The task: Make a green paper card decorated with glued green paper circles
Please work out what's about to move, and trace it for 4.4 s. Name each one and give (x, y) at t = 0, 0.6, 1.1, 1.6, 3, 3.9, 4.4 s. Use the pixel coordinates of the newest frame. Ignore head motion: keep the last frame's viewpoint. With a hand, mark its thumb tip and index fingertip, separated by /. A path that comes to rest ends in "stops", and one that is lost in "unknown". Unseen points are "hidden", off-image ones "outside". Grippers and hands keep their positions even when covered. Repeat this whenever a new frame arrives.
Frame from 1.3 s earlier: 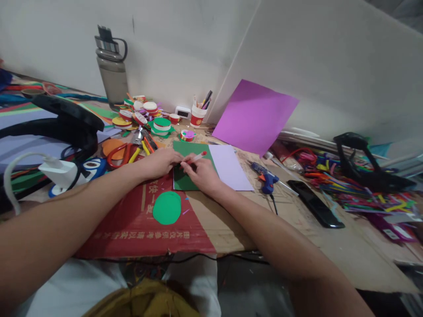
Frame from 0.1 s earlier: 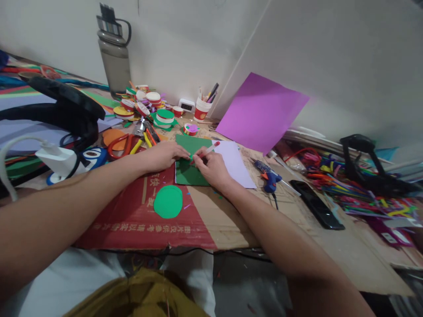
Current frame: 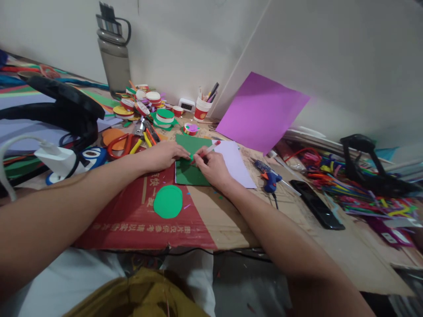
white pen with red ends: (207, 151) (212, 150) (209, 149) (214, 145) (197, 139) (203, 138) (205, 137)
left hand: (176, 157)/(189, 160) (177, 157)/(190, 160) (178, 159)/(189, 161) (183, 163)/(187, 165) (197, 183)/(189, 161) stops
right hand: (195, 155)/(193, 160) (200, 151)/(199, 157) (198, 153)/(198, 160) (202, 147)/(201, 151) (186, 141)/(185, 145) (192, 141)/(191, 148) (193, 140)/(192, 148)

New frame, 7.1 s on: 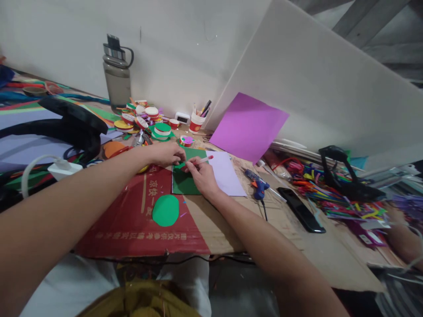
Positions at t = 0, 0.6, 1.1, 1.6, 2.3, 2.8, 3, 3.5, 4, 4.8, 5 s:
white pen with red ends: (200, 161) (214, 156) (214, 156) (213, 156) (203, 161) (206, 160) (206, 159) (208, 157) (206, 155) (187, 154) (186, 153)
left hand: (178, 161)/(182, 162) (178, 164)/(184, 168) (181, 168)/(183, 170) (181, 168)/(183, 170) (176, 162)/(182, 166) (176, 165)/(182, 168) (178, 167)/(182, 168) (201, 182)/(194, 174) (212, 207)/(195, 183) (209, 214)/(198, 183) (209, 213)/(198, 184)
right hand: (187, 162)/(186, 165) (206, 151)/(204, 155) (204, 152)/(202, 156) (203, 153)/(201, 157) (190, 160)/(188, 164) (194, 157)/(193, 161) (195, 157)/(195, 160) (195, 158)/(194, 163) (193, 154)/(194, 158) (177, 161)/(180, 165) (176, 161)/(179, 165)

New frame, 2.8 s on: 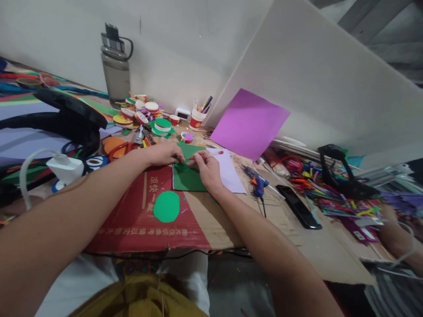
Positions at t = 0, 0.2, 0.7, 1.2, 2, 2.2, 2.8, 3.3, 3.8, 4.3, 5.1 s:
white pen with red ends: (207, 157) (207, 156) (209, 153) (207, 152) (188, 150) (187, 149) (185, 151) (185, 149) (186, 148) stops
left hand: (177, 161)/(183, 164) (178, 163)/(183, 165) (201, 179)/(195, 171) (213, 203)/(195, 179) (209, 210)/(198, 180) (209, 209)/(198, 181) (209, 207)/(198, 185) stops
right hand: (195, 154)/(193, 157) (196, 153)/(195, 157) (196, 155)/(195, 160) (194, 151)/(195, 154) (178, 157)/(181, 162) (176, 157)/(180, 162) (176, 159)/(180, 164) (175, 157)/(178, 162) (175, 155)/(177, 160) (175, 154)/(178, 158) (176, 151)/(178, 157)

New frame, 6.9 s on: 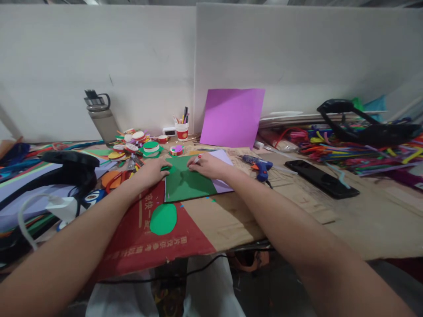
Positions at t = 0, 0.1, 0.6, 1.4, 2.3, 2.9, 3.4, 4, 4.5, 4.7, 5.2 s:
white pen with red ends: (196, 160) (195, 161) (196, 161) (195, 161) (175, 210) (171, 207) (173, 208) (200, 158) (194, 163) (194, 163) (200, 162)
green paper circle: (172, 165) (172, 165) (174, 164) (175, 164) (173, 166) (173, 168) (169, 164) (158, 203) (144, 223) stops
green paper circle: (163, 218) (163, 218) (163, 218) (163, 218) (163, 218) (162, 220) (163, 220) (185, 168) (179, 170) (179, 170) (170, 159)
left hand: (168, 171)/(172, 168) (170, 170)/(172, 167) (174, 165)/(176, 165) (174, 167)/(173, 166) (176, 171)/(172, 160) (176, 172)/(174, 162) (169, 157)/(168, 157) (165, 198)/(167, 192) (174, 172)/(169, 176) (177, 167)/(173, 170) (168, 160)/(166, 155)

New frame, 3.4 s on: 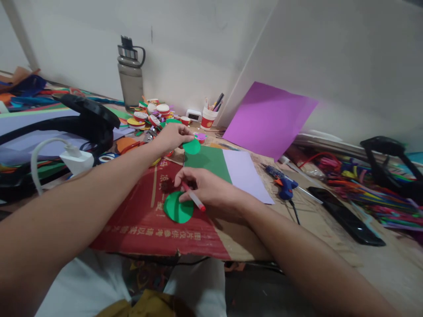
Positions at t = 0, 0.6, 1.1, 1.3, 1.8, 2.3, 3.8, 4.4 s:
white pen with red ends: (192, 195) (233, 151) (224, 155) (223, 155) (227, 155) stops
green paper circle: (192, 147) (174, 184) (155, 201) stops
green paper circle: (179, 205) (212, 157) (204, 158) (203, 157) (191, 143) (195, 148) stops
left hand: (194, 139)/(193, 139) (185, 182)/(188, 177) (199, 157)/(191, 160) (202, 153)/(196, 154) (190, 142)/(188, 136) (192, 144)/(196, 146) (182, 155)/(194, 155) (183, 150)/(195, 149)
right hand: (180, 201)/(178, 187) (219, 152)/(220, 146) (210, 155)/(215, 149) (211, 152)/(215, 149) (218, 146)/(215, 151) stops

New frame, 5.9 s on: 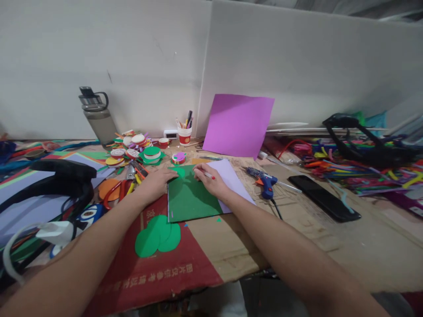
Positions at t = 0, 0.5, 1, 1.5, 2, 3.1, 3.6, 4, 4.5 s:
white pen with red ends: (207, 173) (206, 160) (190, 159) (187, 161) (191, 160) (189, 161) (191, 161) stops
right hand: (196, 169)/(194, 172) (192, 156)/(188, 163) (180, 159)/(181, 164) (179, 162)/(180, 167) (182, 161)/(182, 163) (181, 162)/(181, 166) (183, 162)/(183, 165) (185, 162)/(184, 166) (186, 163)/(186, 167)

